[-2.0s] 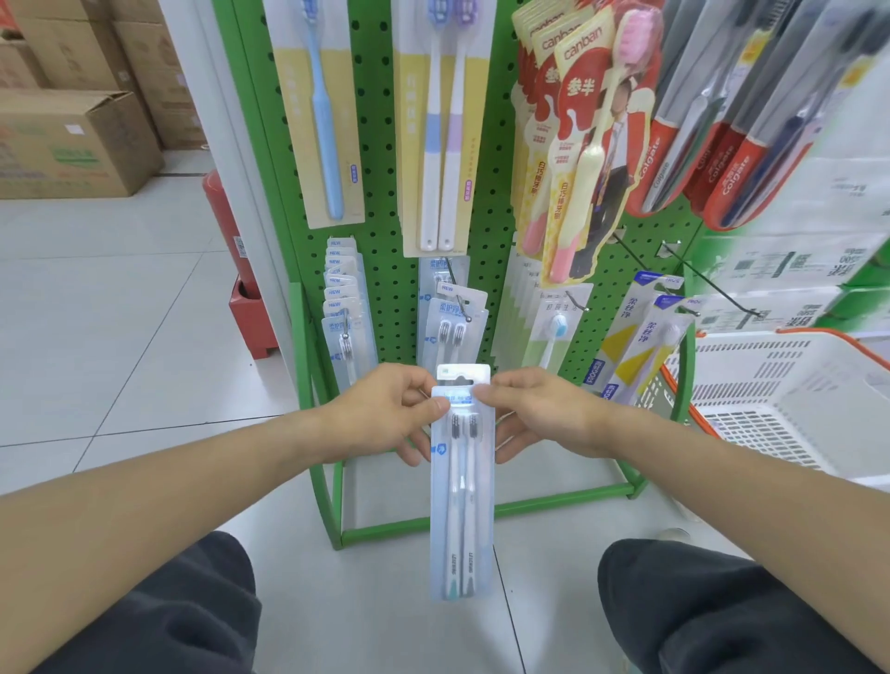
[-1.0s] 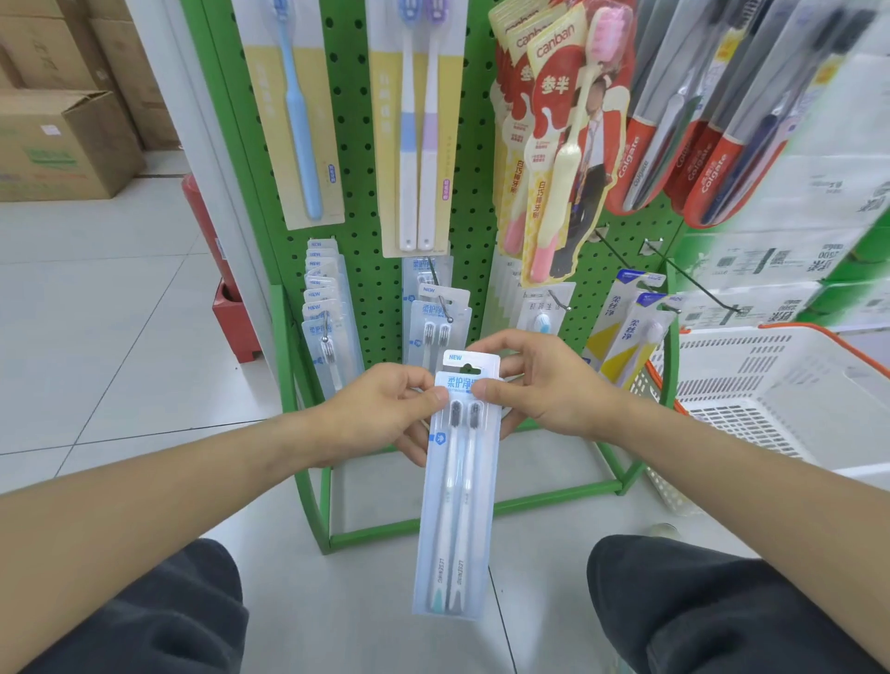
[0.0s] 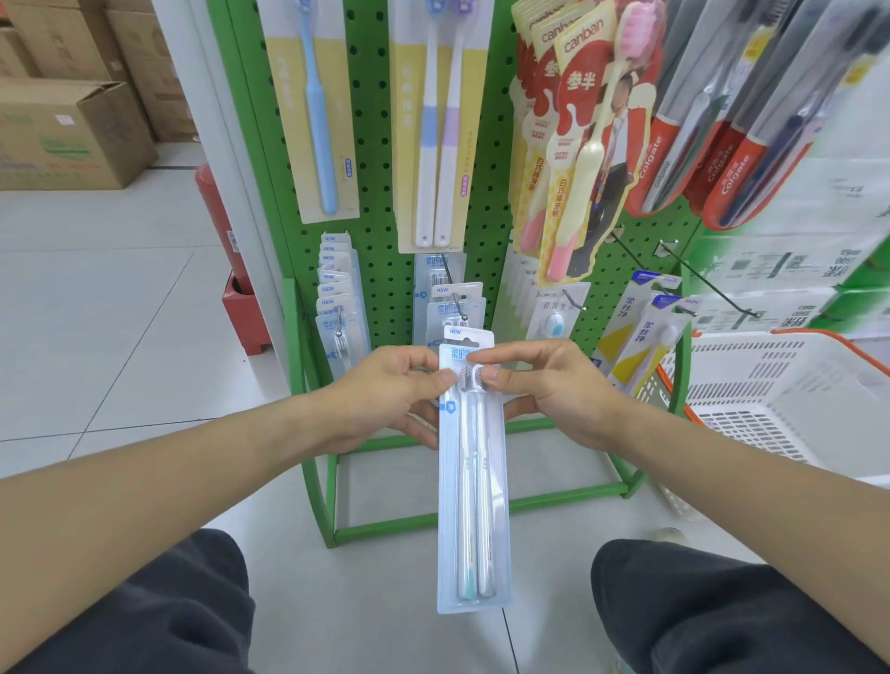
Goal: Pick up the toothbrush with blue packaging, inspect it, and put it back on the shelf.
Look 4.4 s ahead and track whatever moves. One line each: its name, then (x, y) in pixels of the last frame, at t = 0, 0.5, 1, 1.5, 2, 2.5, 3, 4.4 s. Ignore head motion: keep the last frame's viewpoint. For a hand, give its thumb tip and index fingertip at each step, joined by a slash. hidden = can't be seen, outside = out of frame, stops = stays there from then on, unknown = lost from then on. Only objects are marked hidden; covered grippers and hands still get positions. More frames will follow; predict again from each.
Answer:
blue twin toothbrush pack: (471, 470) (465, 461) (473, 441) (469, 426) (466, 445) (471, 435) (474, 441) (484, 496)
left hand: (458, 380)/(458, 390) (458, 400)/(465, 401) (456, 429)/(454, 415) (450, 412)/(450, 400) (464, 416)/(458, 415) (476, 466)/(473, 435) (480, 536)/(478, 490) (463, 590)/(482, 529)
right hand: (483, 375)/(470, 363) (479, 403)/(468, 358) (471, 398)/(507, 351) (472, 442)/(461, 404) (484, 526)/(451, 488) (485, 514)/(456, 472) (508, 539)/(468, 488) (510, 367)/(541, 364)

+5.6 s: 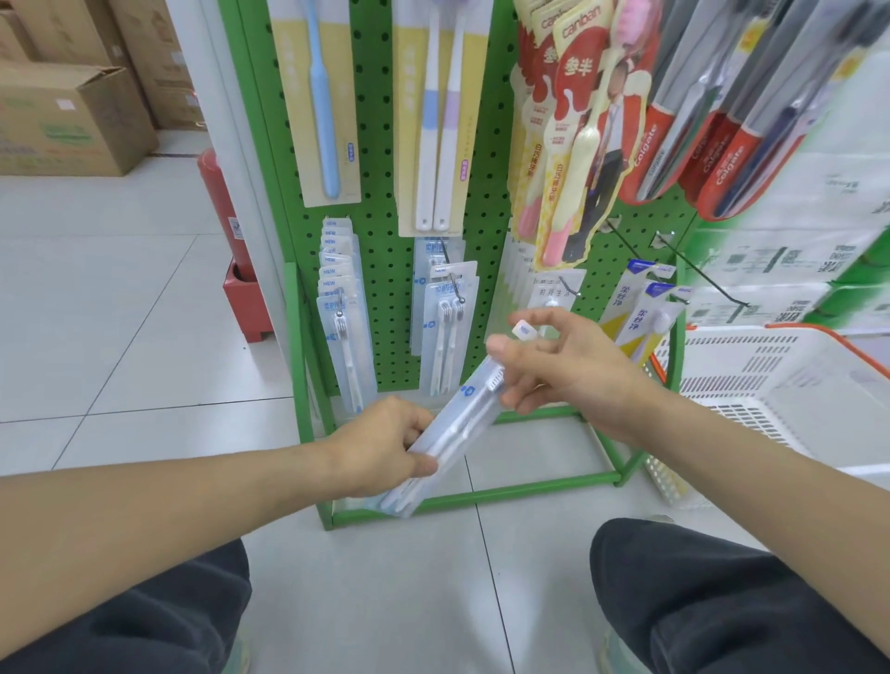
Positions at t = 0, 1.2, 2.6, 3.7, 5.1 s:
blue twin toothbrush pack: (456, 424) (426, 359) (418, 335) (426, 328) (453, 280)
blue twin toothbrush pack: hidden hidden hidden (467, 302) (438, 462)
left hand: (434, 462)/(449, 450) (433, 351)/(425, 348) (442, 300)/(428, 269) (444, 298)/(422, 269) (452, 347)/(452, 355)
right hand: (489, 342)/(501, 328) (452, 329)/(483, 285) (483, 294)/(474, 277) (479, 298)/(481, 301) (468, 352)/(467, 373)

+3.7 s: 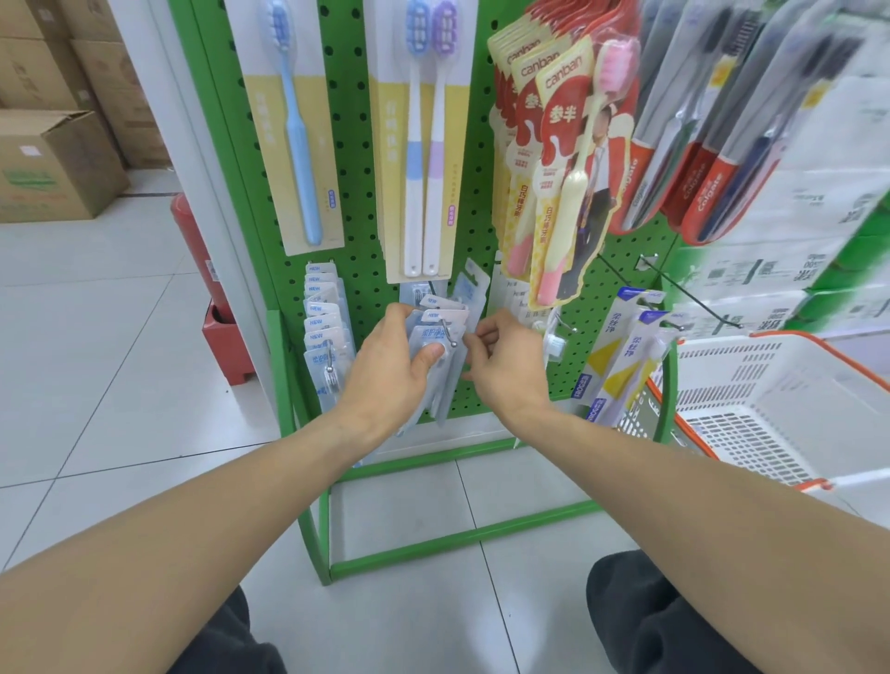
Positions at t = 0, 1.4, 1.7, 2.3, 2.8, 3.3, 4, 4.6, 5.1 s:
blue twin toothbrush pack: (421, 375) (447, 389) stops
blue twin toothbrush pack: (460, 341) (444, 519) (455, 525) (458, 484) (467, 473) (478, 482) (460, 460) (467, 433) (470, 422)
left hand: (437, 340)/(412, 310) (449, 393)/(450, 402) (437, 377)/(435, 397) (438, 372)/(442, 356) (441, 419)/(459, 365) (453, 410)/(465, 357) (452, 420)/(483, 397) (465, 470)/(476, 445) (450, 455)/(478, 435)
right hand: (471, 334)/(474, 338) (467, 397)/(467, 418) (464, 410)/(464, 413) (481, 393)/(482, 349) (489, 410)/(495, 335) (469, 414)/(468, 362) (464, 429)/(455, 414) (490, 401)/(472, 410) (487, 465)/(463, 426)

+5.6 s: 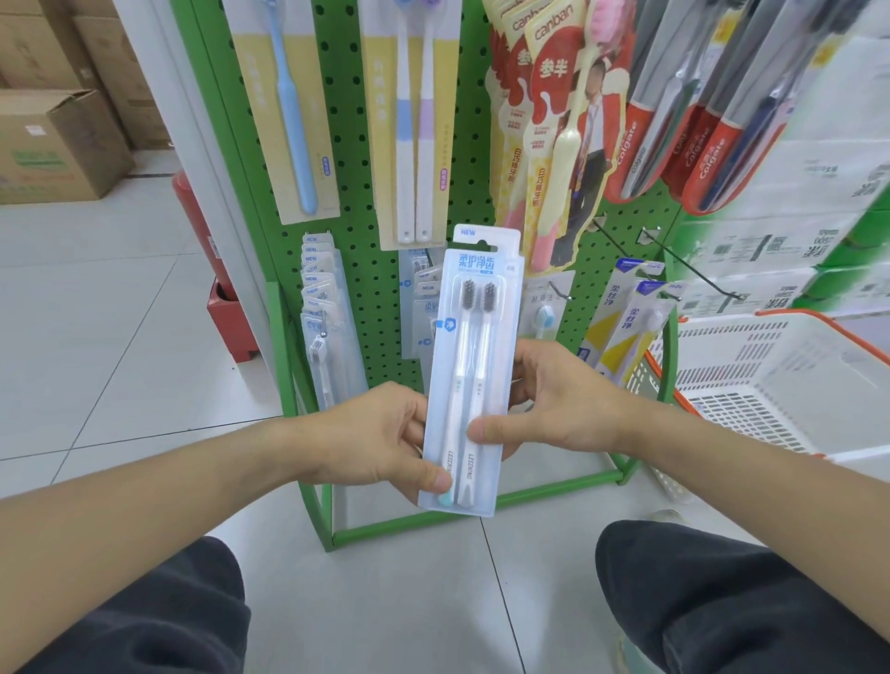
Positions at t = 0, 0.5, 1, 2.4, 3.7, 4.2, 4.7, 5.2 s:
blue twin toothbrush pack: (471, 371) (476, 370) (467, 392) (443, 474) (506, 409) (466, 408) (453, 394) (433, 375)
left hand: (443, 486)/(467, 455) (440, 487)/(464, 450) (493, 463)/(471, 355) (467, 433)/(455, 442) (450, 476)/(458, 396) (445, 432)/(447, 431) (433, 363)/(437, 370) (413, 349)/(412, 363)
right hand: (473, 436)/(464, 381) (467, 392)/(462, 389) (456, 435)/(450, 431) (475, 369)/(493, 360) (555, 376)/(541, 367) (519, 378)/(512, 356) (473, 326)/(485, 322) (452, 318)/(470, 316)

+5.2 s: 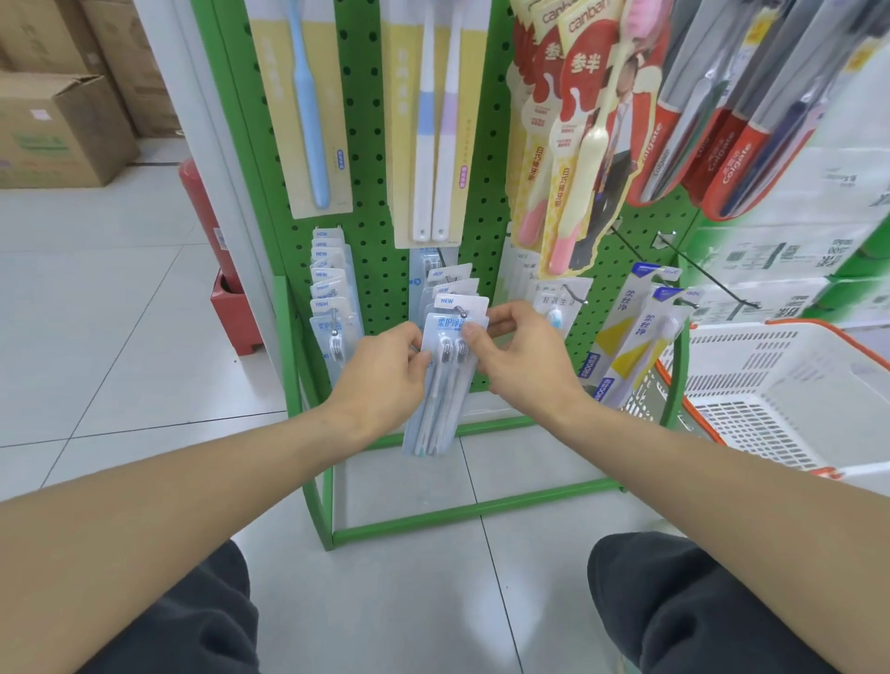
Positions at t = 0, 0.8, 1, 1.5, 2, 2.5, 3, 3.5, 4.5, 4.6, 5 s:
blue twin toothbrush pack: (444, 377) (441, 351) (446, 351) (449, 362) (443, 360) (441, 350) (441, 350) (440, 343) (445, 360) (448, 355) (449, 339)
blue twin toothbrush pack: hidden hidden hidden hidden hidden hidden hidden (468, 306) (477, 381) (487, 392) (491, 468)
left hand: (424, 349)/(422, 364) (435, 301)/(410, 256) (448, 303)/(438, 247) (450, 301)/(426, 269) (442, 297)/(434, 271) (439, 295)/(434, 265) (439, 295)/(433, 266) (436, 291)/(429, 273) (442, 312)/(399, 265) (444, 314)/(408, 270) (482, 373)/(467, 369)
right hand: (465, 320)/(483, 318) (452, 310)/(453, 292) (448, 314)/(450, 291) (455, 302)/(445, 294) (489, 279)/(457, 283) (469, 268)/(473, 257) (449, 285)/(451, 270) (475, 276)/(477, 274) (504, 363)/(504, 337) (508, 367)/(512, 340) (519, 389)/(514, 376)

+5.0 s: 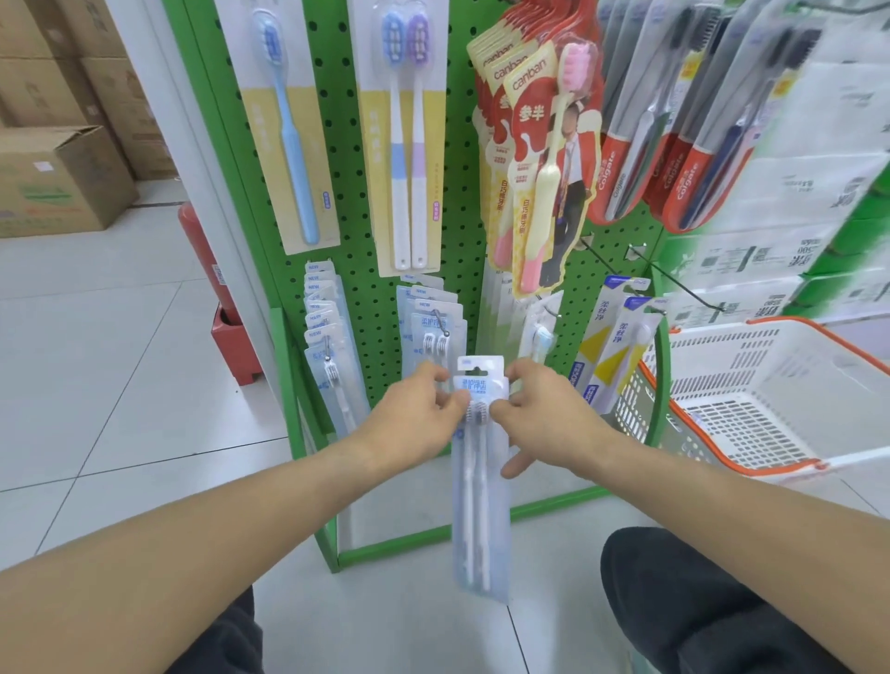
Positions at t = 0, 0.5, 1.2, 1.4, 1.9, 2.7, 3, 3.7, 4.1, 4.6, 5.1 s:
blue twin toothbrush pack: (480, 477) (475, 537) (459, 540) (464, 535) (467, 494) (477, 520) (477, 494) (478, 465) (491, 444) (502, 414) (492, 447)
left hand: (466, 387)/(453, 384) (461, 408)/(452, 437) (440, 421)/(434, 432) (444, 414)/(438, 426) (451, 453)/(458, 419) (468, 450)/(475, 427) (473, 432)/(472, 417) (481, 465)/(494, 454) (486, 510)/(496, 452) (482, 534)/(491, 510) (507, 526)/(487, 449)
right hand: (501, 400)/(497, 388) (463, 400)/(472, 423) (471, 442)/(464, 436) (476, 435)/(469, 432) (485, 450)/(479, 398) (468, 461)/(460, 482) (479, 474)/(466, 462) (490, 476)/(469, 448) (500, 486)/(478, 451) (512, 470)/(492, 430) (489, 497)/(471, 447)

